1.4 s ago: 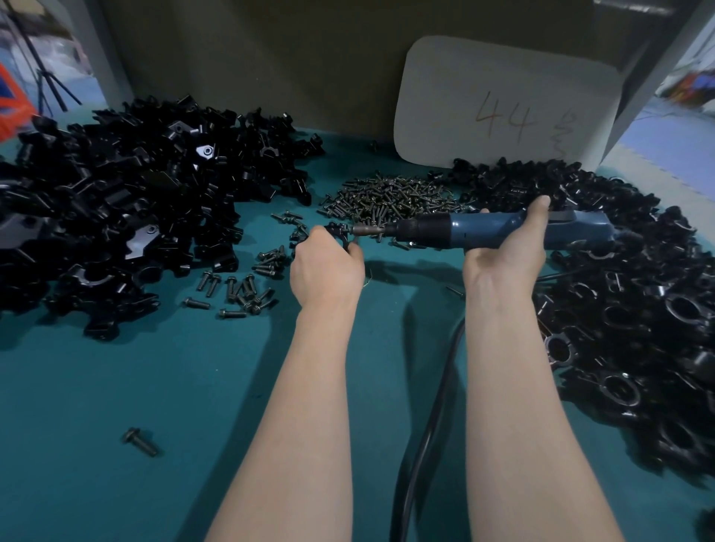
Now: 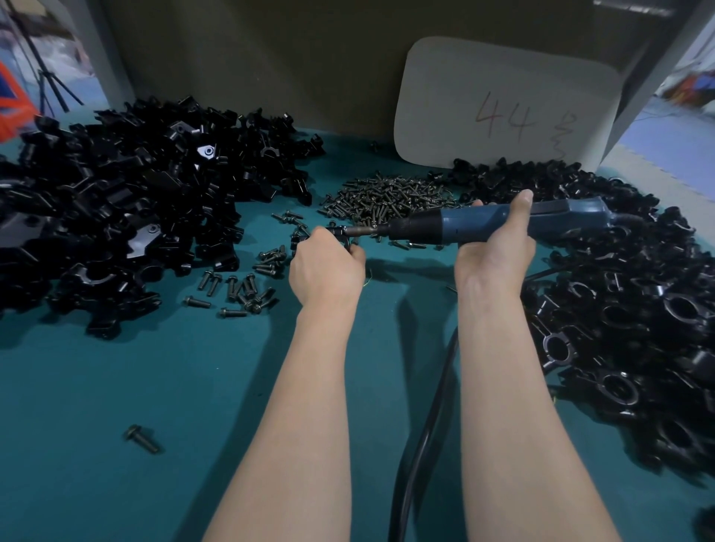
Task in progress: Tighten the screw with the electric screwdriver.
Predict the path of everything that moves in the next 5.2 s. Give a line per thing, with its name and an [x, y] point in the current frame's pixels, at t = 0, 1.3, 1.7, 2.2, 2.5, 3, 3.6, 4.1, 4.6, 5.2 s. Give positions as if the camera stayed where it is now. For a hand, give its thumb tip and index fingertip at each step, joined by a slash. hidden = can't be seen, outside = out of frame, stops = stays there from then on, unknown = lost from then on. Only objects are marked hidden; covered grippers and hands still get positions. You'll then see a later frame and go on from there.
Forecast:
blue electric screwdriver: [478, 224] [492, 202] [502, 197] [490, 204] [482, 203] [483, 191] [474, 184] [470, 184] [468, 182] [460, 237]
black clamp assembly: [335, 236] [337, 244] [337, 244] [312, 227] [313, 228] [314, 229] [309, 230] [308, 229] [310, 231] [330, 222]
left hand: [350, 240]/[331, 243] [354, 248]/[345, 260] [355, 248]/[345, 262] [322, 216]/[325, 227] [325, 218]/[324, 226] [324, 215]/[326, 227] [317, 221]/[318, 232] [314, 218]/[316, 229] [317, 223]/[318, 231] [347, 217]/[336, 188]
right hand: [520, 194]/[511, 211] [531, 164]/[524, 165] [541, 157]/[531, 156] [522, 167]/[522, 173] [516, 164]/[515, 170] [508, 158]/[522, 161] [491, 148]/[521, 148] [485, 148]/[516, 149] [480, 146]/[503, 139] [461, 160]/[484, 178]

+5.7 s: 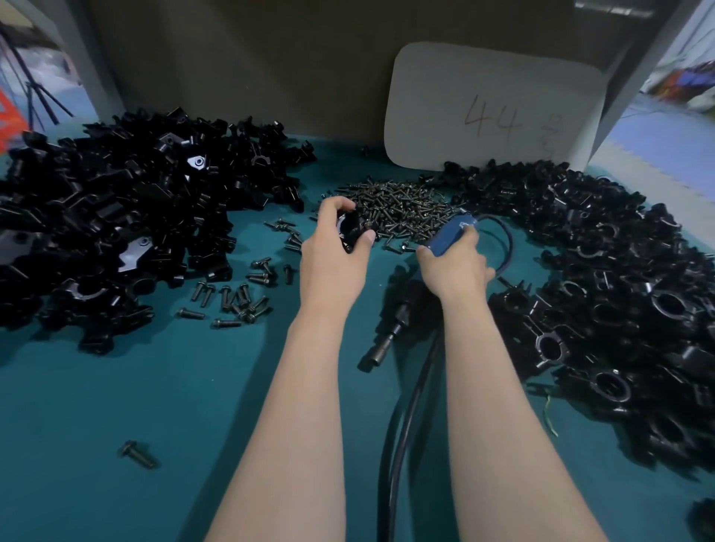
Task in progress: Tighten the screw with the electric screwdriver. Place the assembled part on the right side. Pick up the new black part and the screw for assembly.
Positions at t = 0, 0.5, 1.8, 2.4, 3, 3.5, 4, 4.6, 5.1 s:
black clamp assembly: [349, 228] [496, 217] hidden hidden hidden hidden hidden hidden hidden
black clamp bracket: hidden hidden hidden [380, 179] [485, 195] [480, 204] [471, 200] [392, 215] [374, 225]
left hand: [370, 230]/[359, 208] [502, 215]/[515, 199] [257, 195]/[262, 187] [391, 184]/[392, 157] [498, 199]/[486, 203] [484, 189]/[490, 197] [479, 184]/[472, 197] [397, 195]/[401, 202] [365, 231]/[385, 211]
right hand: [423, 244]/[469, 227] [522, 200]/[501, 215] [302, 204]/[291, 189] [388, 154]/[402, 153] [514, 227]/[537, 221] [506, 239]/[522, 236] [513, 233]/[526, 234] [486, 168]/[464, 192] [382, 219]/[397, 241]

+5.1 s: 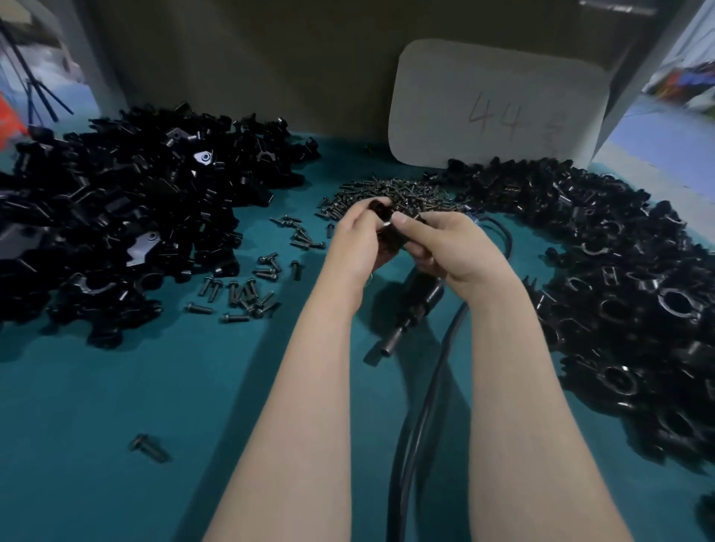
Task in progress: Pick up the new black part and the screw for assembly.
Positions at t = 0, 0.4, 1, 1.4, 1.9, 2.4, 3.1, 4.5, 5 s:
black clamp bracket: [383, 220] [385, 228] [384, 225] [380, 225] [302, 212] [325, 219] [365, 228] [361, 226] [360, 223]
black half-ring clamp cap: [395, 231] [398, 226] [396, 222] [392, 222] [321, 217] [341, 227] hidden hidden hidden
small metal screw: hidden hidden hidden hidden hidden hidden [392, 212] [372, 213] [370, 213]
left hand: [374, 226]/[394, 206] [400, 243]/[397, 223] [392, 234]/[393, 213] [397, 231]/[392, 221] [318, 204]/[318, 211] [342, 212]/[339, 218] [385, 217]/[378, 227] [375, 214]/[360, 227] [371, 215]/[355, 215]
right hand: [391, 215]/[406, 237] [400, 217]/[394, 213] [399, 213]/[391, 224] [398, 212]/[389, 219] [392, 226]/[382, 217] [375, 248]/[372, 231] [395, 205]/[391, 203] [377, 204]/[371, 202] [376, 206]/[376, 206]

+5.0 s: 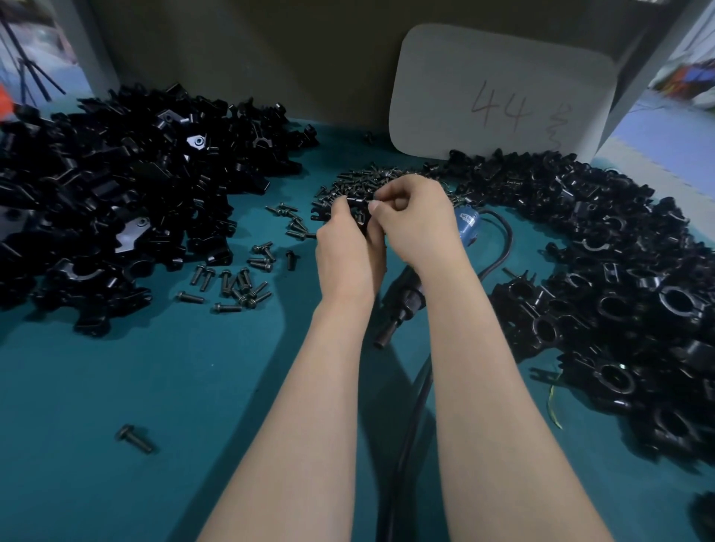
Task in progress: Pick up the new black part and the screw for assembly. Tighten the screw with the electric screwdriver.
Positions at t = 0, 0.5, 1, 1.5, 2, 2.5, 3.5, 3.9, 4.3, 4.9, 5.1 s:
blue electric screwdriver: [427, 272] [427, 272] [427, 272] [427, 272] [427, 272] [427, 272] [427, 272] [428, 271] [461, 203] [462, 203] [461, 212]
black clamp bracket: [357, 213] [359, 216] [336, 220] [342, 214] [332, 204] [335, 205] [334, 209] [337, 214] [347, 208] [327, 206] [321, 216]
small metal screw: hidden hidden hidden [364, 217] [357, 211] [361, 219] [356, 223] [350, 222] [354, 215] hidden hidden
left hand: [369, 205]/[353, 205] [365, 214]/[354, 226] [333, 201]/[342, 213] [350, 198]/[353, 206] [347, 197]/[352, 198] [348, 195]/[351, 202] [350, 202]/[354, 212] [347, 193]/[354, 205] [357, 183]/[363, 190] [336, 181]/[337, 192] [338, 195]/[332, 212]
right hand: [374, 196]/[374, 195] [375, 192]/[381, 200] [389, 264]/[385, 258] [366, 212]/[367, 210] [361, 206]/[359, 198] [366, 195]/[366, 231] [355, 201]/[358, 229] [408, 245]/[459, 220] [460, 174]/[472, 185] [505, 146]/[479, 170] [508, 156]/[479, 177]

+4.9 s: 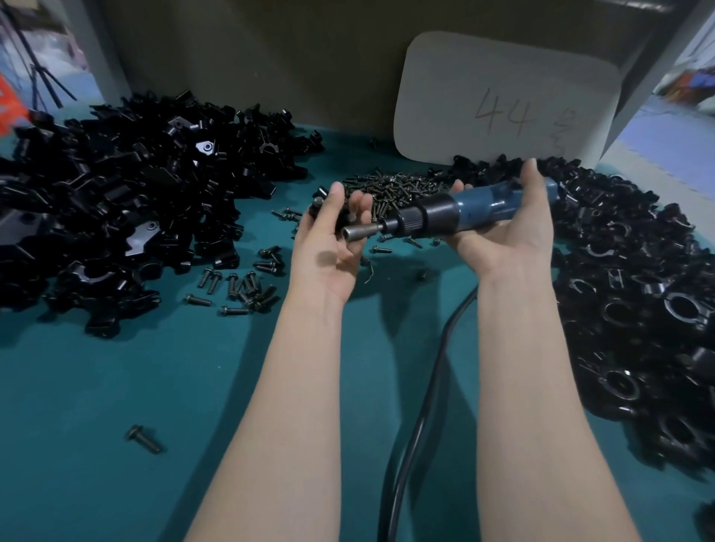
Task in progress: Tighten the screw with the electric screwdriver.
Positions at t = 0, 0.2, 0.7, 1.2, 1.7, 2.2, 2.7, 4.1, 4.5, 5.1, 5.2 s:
blue electric screwdriver: [467, 209] [466, 217] [472, 224] [483, 227] [485, 232] [480, 228] [480, 224] [499, 205] [507, 197] [508, 183] [507, 184]
black clamp bracket: [333, 211] [327, 221] [338, 228] [339, 230] [342, 236] [336, 236] [338, 235] [342, 240] [345, 242] [323, 226] [315, 226]
left hand: [342, 187]/[342, 198] [344, 200]/[338, 217] [357, 225]/[350, 221] [352, 225]/[349, 223] [353, 237]/[347, 235] [348, 239]/[337, 239] [351, 237]/[337, 236] [357, 245]/[346, 243] [363, 247]/[352, 245] [333, 213]/[332, 226] [328, 212]/[329, 221]
right hand: [509, 153]/[484, 176] [512, 163]/[483, 183] [528, 183]/[497, 196] [540, 185]/[521, 204] [534, 192]/[524, 216] [528, 190]/[515, 210] [522, 190]/[514, 209] [523, 168]/[499, 181] [537, 154]/[515, 162] [567, 150]/[530, 144] [556, 151]/[529, 157]

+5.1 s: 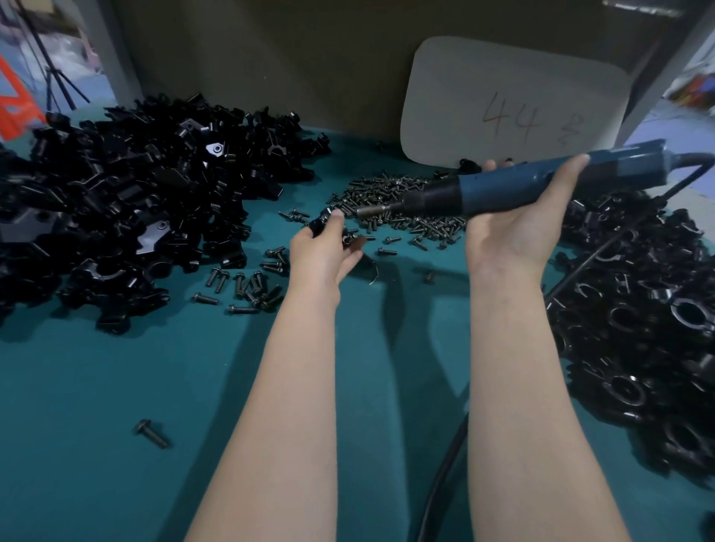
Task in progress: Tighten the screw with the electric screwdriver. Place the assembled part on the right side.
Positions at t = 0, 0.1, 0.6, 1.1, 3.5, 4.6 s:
blue electric screwdriver: [514, 187] [513, 188] [502, 181] [488, 156] [515, 192] [458, 279]
black clamp bracket: [330, 227] [322, 227] [324, 224] [313, 228] [355, 220] [377, 215]
left hand: [339, 215]/[338, 228] [334, 214]/[335, 223] [337, 215]/[335, 225] [321, 217]/[324, 230] [373, 214]/[359, 202] [393, 222]/[390, 192]
right hand: [573, 154]/[536, 148] [562, 155]/[535, 161] [542, 152]/[524, 157] [503, 128]/[515, 123] [506, 149]/[529, 157] [435, 258]/[451, 240]

